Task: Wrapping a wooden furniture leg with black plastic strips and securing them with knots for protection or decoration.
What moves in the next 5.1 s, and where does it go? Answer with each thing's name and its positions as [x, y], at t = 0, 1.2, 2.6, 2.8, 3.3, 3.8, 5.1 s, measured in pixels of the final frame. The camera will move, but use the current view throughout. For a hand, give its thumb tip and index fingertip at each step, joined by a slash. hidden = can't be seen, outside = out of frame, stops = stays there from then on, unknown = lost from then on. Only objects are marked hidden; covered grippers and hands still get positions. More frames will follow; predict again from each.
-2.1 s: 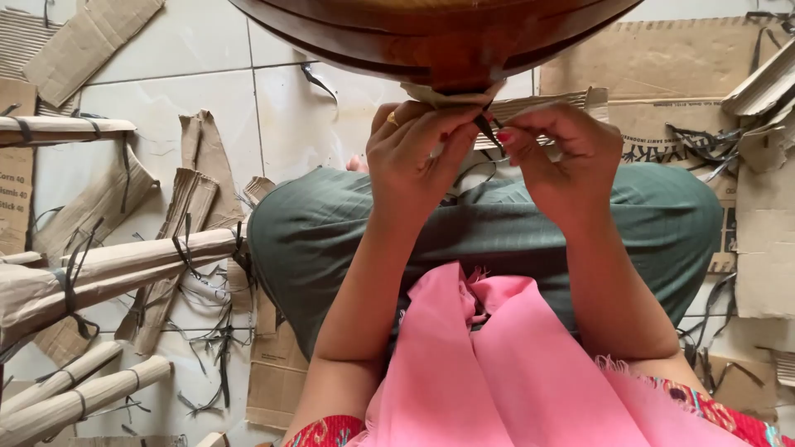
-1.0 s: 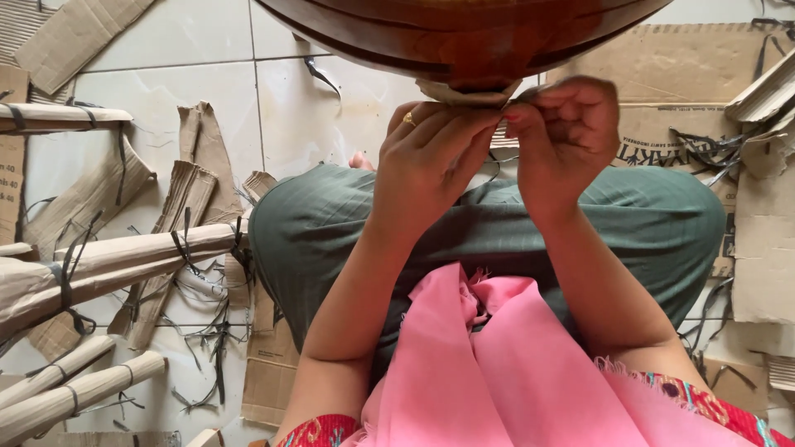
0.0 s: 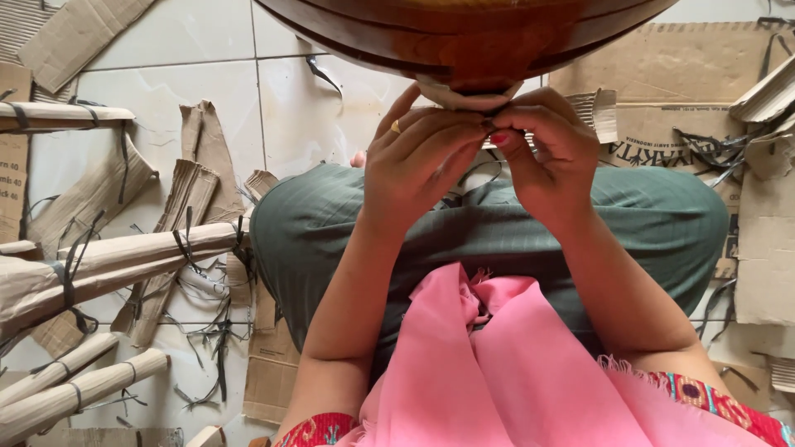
black plastic strip: hidden [522, 152] [546, 74] [507, 170] [500, 168] [580, 80] [470, 158]
left hand: [481, 134]/[480, 135] [488, 199]/[490, 182] [463, 192]/[457, 178] [480, 195]/[485, 156] [446, 170]/[455, 171] [417, 138]/[408, 106] [469, 173]/[478, 174]
right hand: [498, 125]/[495, 121] [549, 173]/[550, 176] [558, 87]/[560, 90] [526, 163]/[524, 162] [552, 167]/[543, 161] [593, 87]/[596, 82] [491, 166]/[493, 169]

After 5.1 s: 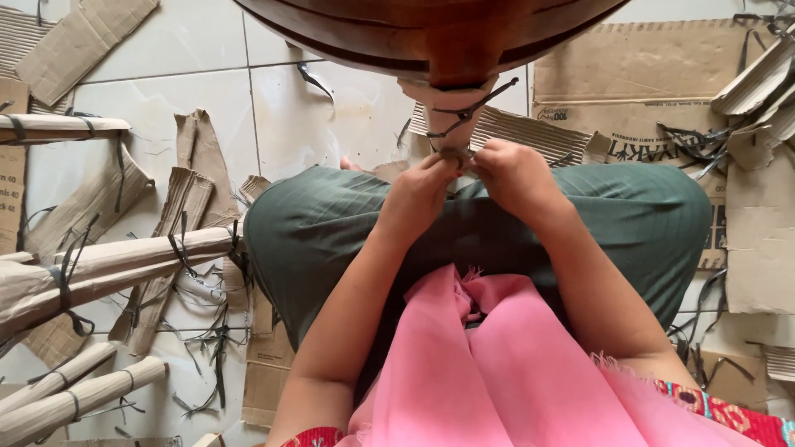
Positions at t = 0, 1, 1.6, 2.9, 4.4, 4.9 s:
left hand: [457, 172]/[465, 172] [451, 175]/[450, 170] [438, 158]/[445, 156] [418, 151]/[429, 171] [455, 156]/[462, 154] [450, 154]/[464, 154]
right hand: [478, 165]/[480, 169] [454, 171]/[464, 151] [455, 169]/[441, 172] [481, 122]/[476, 132] [478, 143]/[473, 147] [493, 153]/[471, 156]

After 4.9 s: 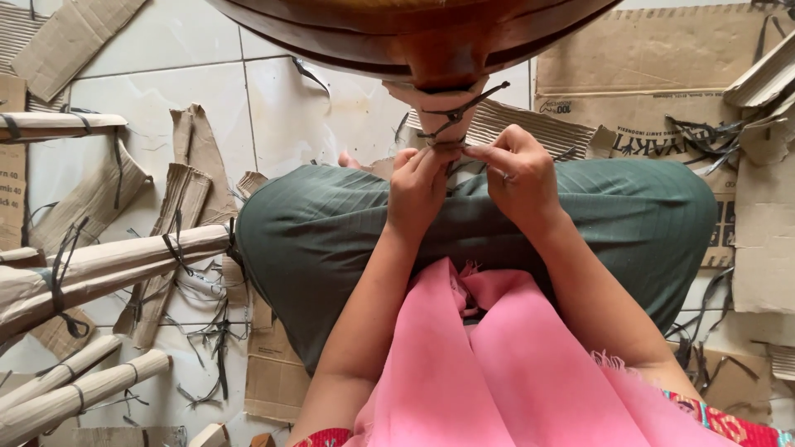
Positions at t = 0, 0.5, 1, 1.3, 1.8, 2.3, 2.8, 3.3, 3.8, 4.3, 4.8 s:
black plastic strip: [452, 145] [458, 146] [449, 144] [452, 141] [452, 140] [447, 141] [445, 138] [432, 147] stops
black plastic strip: hidden hidden hidden hidden hidden hidden hidden hidden [485, 150] [458, 169] [512, 151]
corrugated cardboard piece: [522, 125] [522, 125] [522, 125] [522, 125] [522, 125] [522, 125] [522, 125] [522, 125] [526, 111] [519, 108] [519, 108]
left hand: [445, 154]/[460, 154] [441, 156]/[454, 151] [452, 184]/[450, 169] [446, 162]/[443, 161] [448, 157]/[436, 149] [441, 160]/[421, 141] [424, 158]/[417, 145] [448, 208]/[440, 190] [444, 216]/[447, 201] [443, 214]/[443, 198] [421, 169]/[415, 159]
right hand: [491, 153]/[468, 155] [465, 157]/[459, 155] [446, 155]/[452, 150] [452, 150]/[451, 152] [455, 156]/[455, 152] [457, 160]/[456, 153] [468, 141]/[465, 148] [484, 168]/[483, 156] [497, 140]/[494, 126] [469, 140]/[472, 142] [544, 82]/[542, 90]

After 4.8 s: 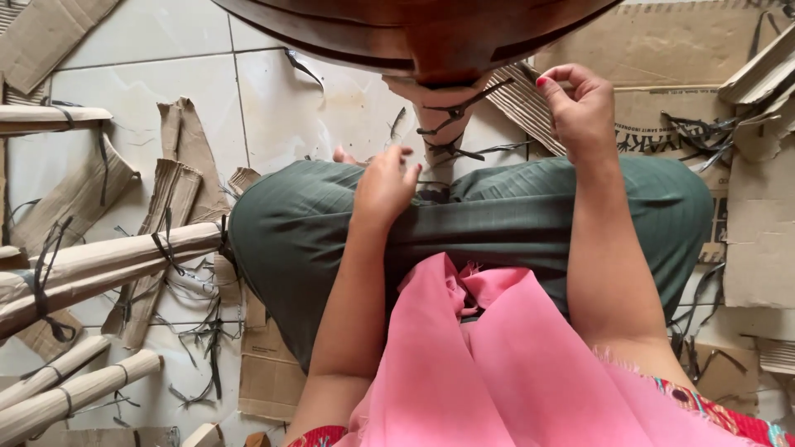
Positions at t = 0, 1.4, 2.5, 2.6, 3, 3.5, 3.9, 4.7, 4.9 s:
black plastic strip: [509, 147] [448, 161] [443, 145] [445, 145] [442, 149] [440, 144] [436, 142] stops
left hand: [417, 166]/[411, 155] [437, 166]/[436, 167] [448, 149]/[443, 152] [445, 149]/[444, 147] [440, 151]/[446, 144] [440, 148]/[443, 149] [435, 147]/[434, 146] [449, 160]/[449, 163] [448, 160]/[450, 160]
right hand: [542, 77]/[540, 84] [450, 156]/[453, 155] [457, 143]/[455, 133] [456, 147]/[455, 142] [443, 165]/[443, 161] [446, 141]/[447, 129] [443, 139]/[443, 138] [436, 139]/[445, 146] [439, 138]/[444, 146]

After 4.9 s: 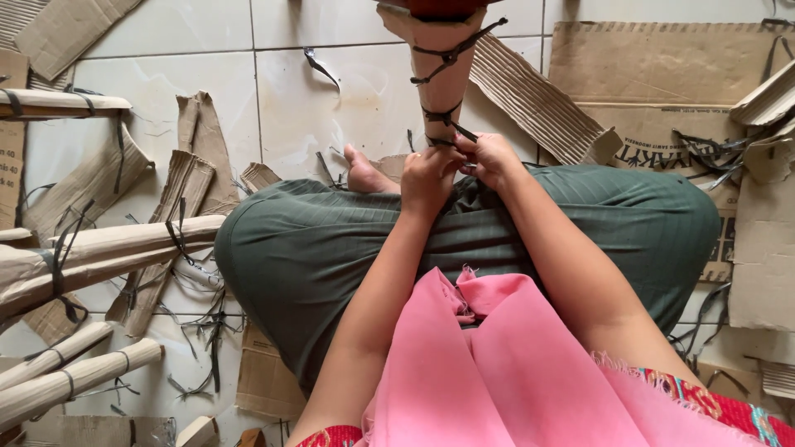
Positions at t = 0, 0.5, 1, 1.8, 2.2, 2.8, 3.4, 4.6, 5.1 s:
left hand: [459, 159]/[461, 159] [456, 160]/[456, 161] [448, 154]/[442, 153] [415, 137]/[413, 138] [411, 137]/[409, 138] [451, 141]/[448, 142] [450, 140]/[444, 135] [452, 136]/[444, 138] [450, 138]/[444, 141]
right hand: [450, 138]/[455, 146] [450, 144]/[456, 140] [456, 147]/[463, 125] [459, 146]/[466, 153] [455, 131]/[473, 139] [458, 132]/[468, 137] [454, 150]/[454, 149] [452, 139]/[453, 141] [443, 144]/[445, 141]

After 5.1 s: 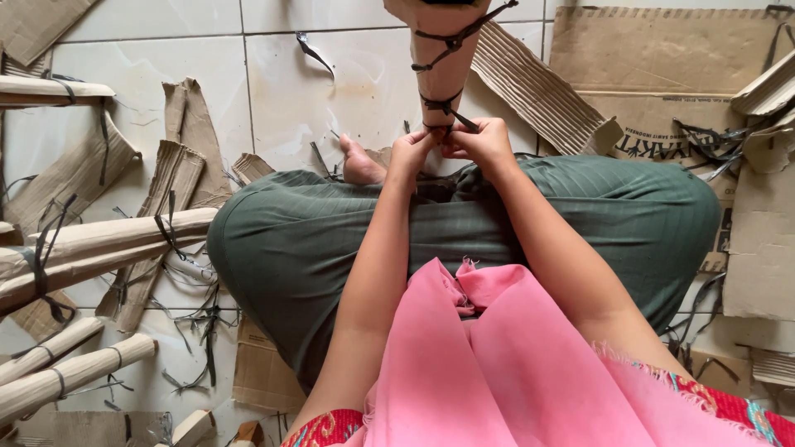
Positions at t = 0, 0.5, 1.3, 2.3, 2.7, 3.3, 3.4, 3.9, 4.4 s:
black plastic strip: [439, 130] [439, 130] [439, 131] [438, 130] [437, 129] [442, 126] [444, 125] [424, 126] [405, 132]
left hand: [449, 130]/[443, 132] [450, 130]/[443, 132] [443, 134]/[438, 135] [442, 134]/[438, 134] [439, 133]/[435, 137] [433, 125]/[429, 127] [435, 124]/[420, 112] [433, 121]/[404, 90] [416, 126]/[393, 103]
right hand: [443, 136]/[444, 133] [449, 131]/[454, 129] [448, 134]/[461, 127] [445, 135]/[456, 124] [447, 136]/[450, 125] [448, 127]/[455, 91] [448, 126]/[450, 92] [441, 123]/[439, 121] [411, 126]/[417, 124]

